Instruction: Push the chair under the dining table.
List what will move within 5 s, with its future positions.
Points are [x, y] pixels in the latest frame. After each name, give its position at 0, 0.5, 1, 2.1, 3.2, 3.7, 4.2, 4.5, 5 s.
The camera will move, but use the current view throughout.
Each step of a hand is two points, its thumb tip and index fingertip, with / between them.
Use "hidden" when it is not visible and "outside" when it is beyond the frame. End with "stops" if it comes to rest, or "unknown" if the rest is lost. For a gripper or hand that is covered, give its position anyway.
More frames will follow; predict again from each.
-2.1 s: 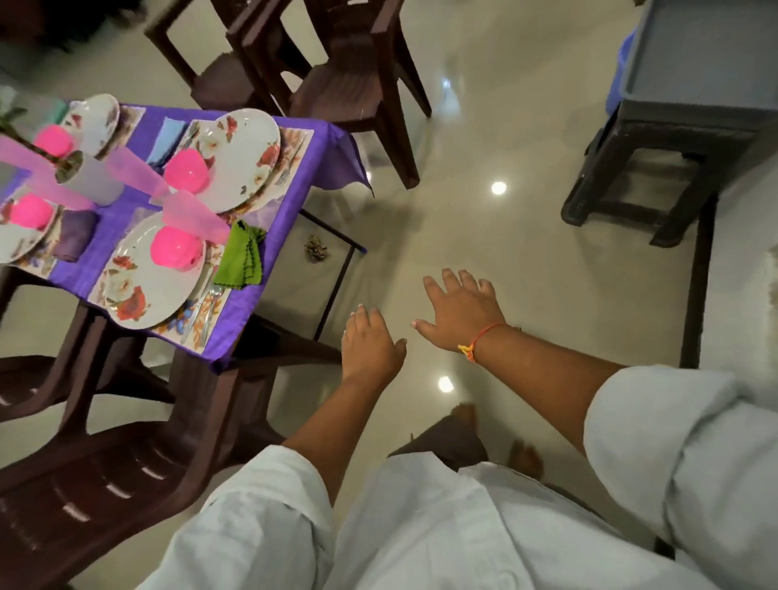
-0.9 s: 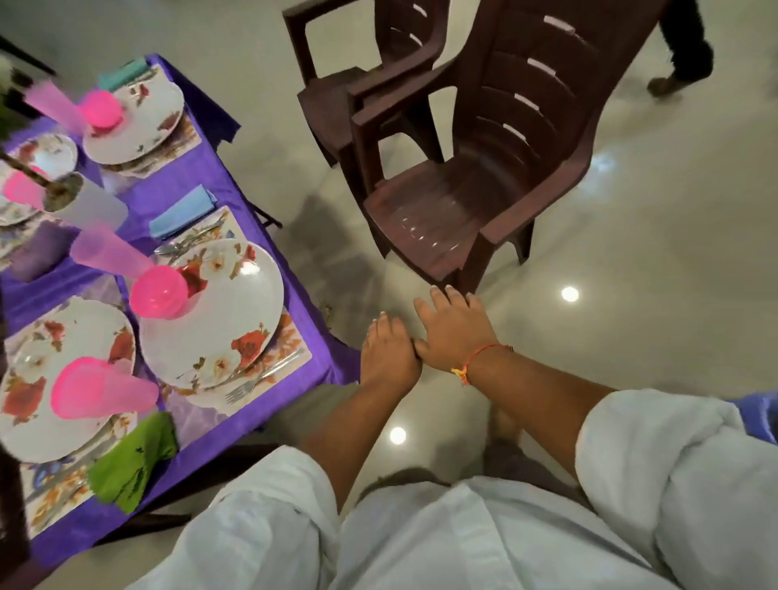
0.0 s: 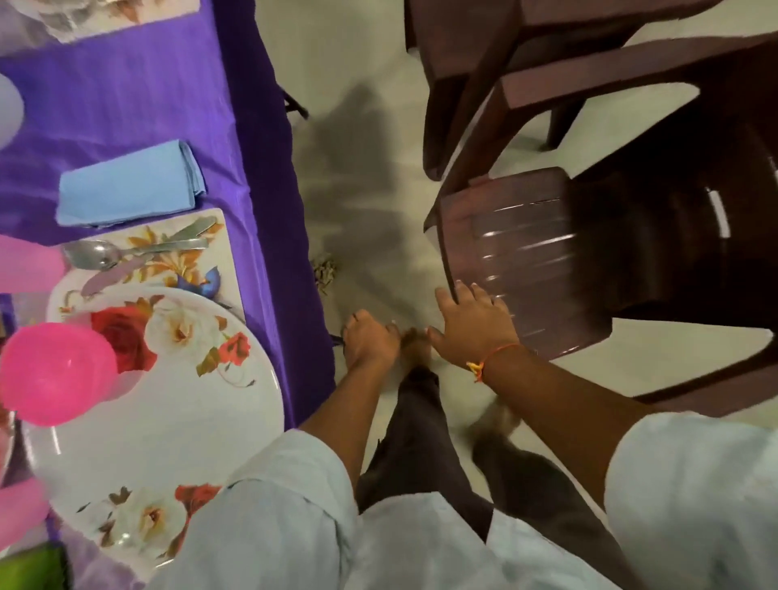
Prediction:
crumpled paper ball: [323, 273] [323, 273] [323, 270] [447, 296] outside outside outside outside outside
left hand: [389, 319]/[362, 315] [355, 286]/[328, 286] [338, 279]/[314, 268] [473, 326]/[445, 304] outside outside outside outside outside
right hand: [426, 325]/[439, 285] [382, 301]/[381, 274] [387, 306]/[381, 281] [471, 298]/[463, 259] outside outside outside outside outside

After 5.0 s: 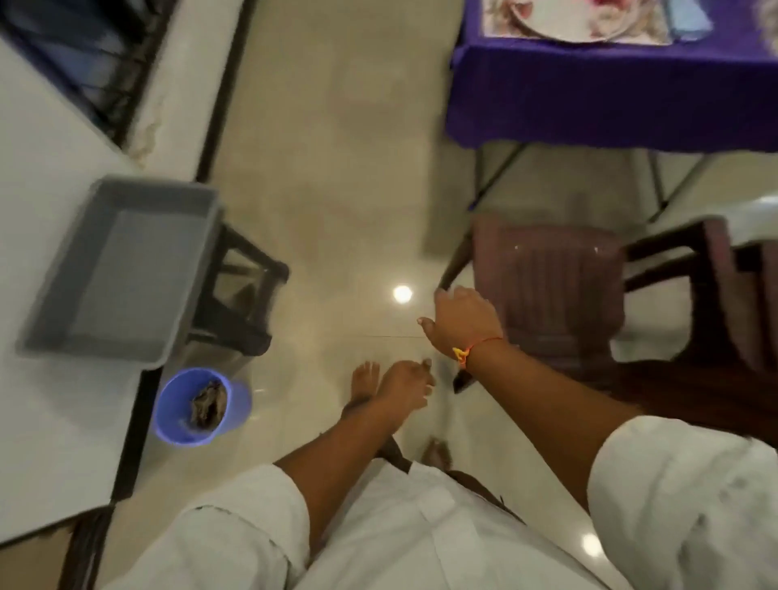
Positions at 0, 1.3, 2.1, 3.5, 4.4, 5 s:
brown plastic armchair: [590, 316] [588, 250] [603, 206] [592, 210] stops
brown plastic armchair: [757, 292] [757, 292] [757, 292] outside outside outside
left hand: [440, 370]/[443, 387] [552, 276]/[555, 273] [548, 208]/[569, 213] outside outside outside
right hand: [437, 322]/[459, 306] [773, 314]/outside outside/[777, 233] outside outside outside

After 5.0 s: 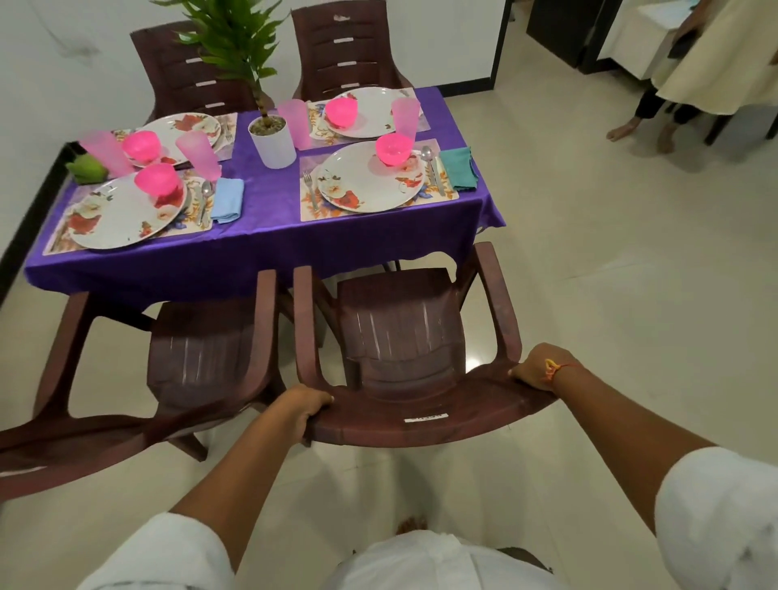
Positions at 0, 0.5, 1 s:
brown plastic armchair: [407, 359] [413, 341] [428, 340]
left hand: [333, 399]/[323, 403] [326, 373]/[317, 391] [360, 427]/[337, 421]
right hand: [513, 367]/[535, 370] [515, 345]/[530, 350] [496, 372]/[519, 371]

